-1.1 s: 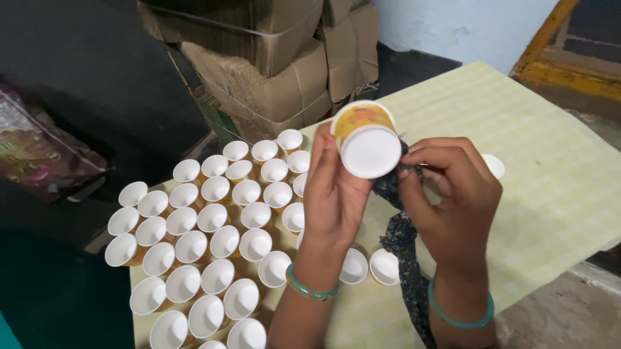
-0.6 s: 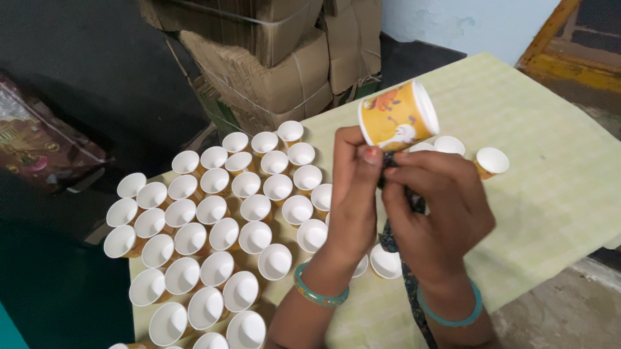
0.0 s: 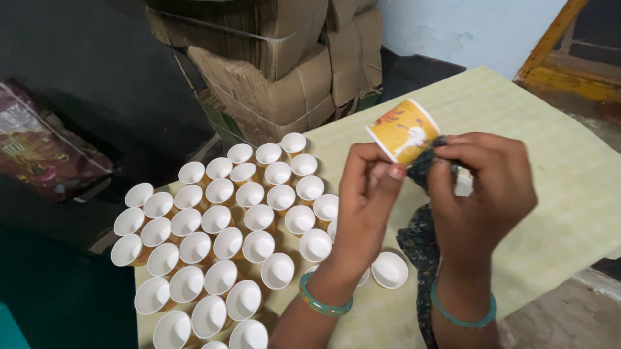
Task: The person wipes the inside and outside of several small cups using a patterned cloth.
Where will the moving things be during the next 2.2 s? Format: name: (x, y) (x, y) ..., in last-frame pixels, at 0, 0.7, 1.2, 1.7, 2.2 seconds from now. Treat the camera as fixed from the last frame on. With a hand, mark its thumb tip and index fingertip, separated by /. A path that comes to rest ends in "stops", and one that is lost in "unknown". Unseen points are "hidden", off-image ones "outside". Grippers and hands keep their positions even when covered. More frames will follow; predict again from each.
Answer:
yellow printed paper cup: (403, 131) (389, 133) (387, 130) (397, 143) (396, 139)
dark floral patterned cloth: (420, 231) (410, 225) (398, 234) (418, 228) (416, 231)
left hand: (399, 167)/(395, 157) (364, 152)/(370, 141) (351, 148)/(364, 135) stops
right hand: (444, 152)/(446, 154) (427, 143)/(430, 149) (405, 161)/(409, 166) (436, 154)/(443, 160) (434, 163)/(443, 176)

